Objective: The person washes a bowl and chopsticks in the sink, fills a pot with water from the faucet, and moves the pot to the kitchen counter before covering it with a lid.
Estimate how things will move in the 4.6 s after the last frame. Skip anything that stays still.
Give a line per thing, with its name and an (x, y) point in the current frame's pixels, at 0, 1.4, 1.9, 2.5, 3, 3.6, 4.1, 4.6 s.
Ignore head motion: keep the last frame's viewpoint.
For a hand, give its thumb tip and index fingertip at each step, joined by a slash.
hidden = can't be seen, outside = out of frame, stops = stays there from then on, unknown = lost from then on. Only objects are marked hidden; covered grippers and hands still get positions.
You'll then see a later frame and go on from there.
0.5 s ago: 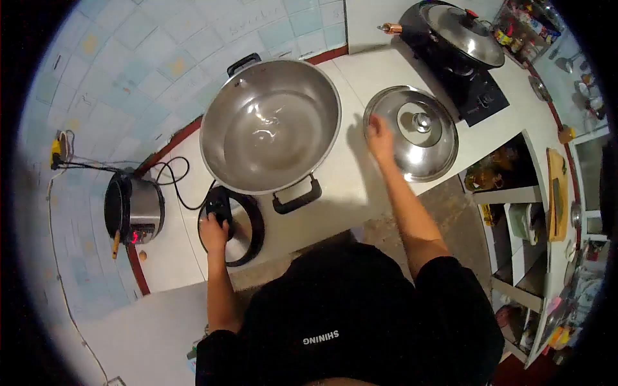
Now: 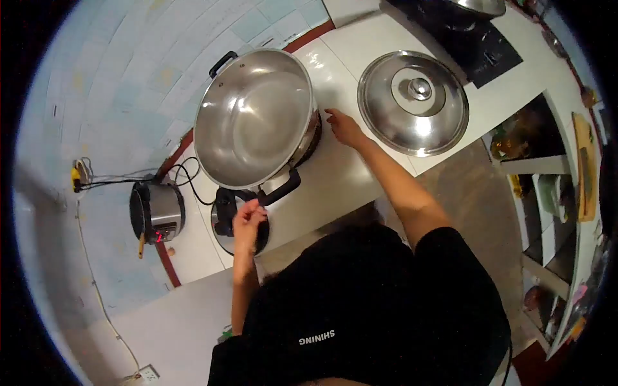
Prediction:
large stainless steel domed lid: (413, 102) (412, 103) (407, 123) (219, 142) (224, 138) (223, 143) (222, 140) (234, 133)
left hand: (258, 210)/(256, 202) outside outside (145, 378)/(144, 379) (149, 371)/(151, 371) (219, 234)/(209, 225) (227, 231)/(216, 223) (229, 230)/(223, 226)
right hand: (332, 124)/(328, 111) (406, 86)/(409, 75) (432, 105)/(435, 92) (197, 108)/(195, 90) (206, 110)/(200, 99) (209, 117)/(199, 102) (212, 114)/(203, 99) (215, 106)/(215, 90)

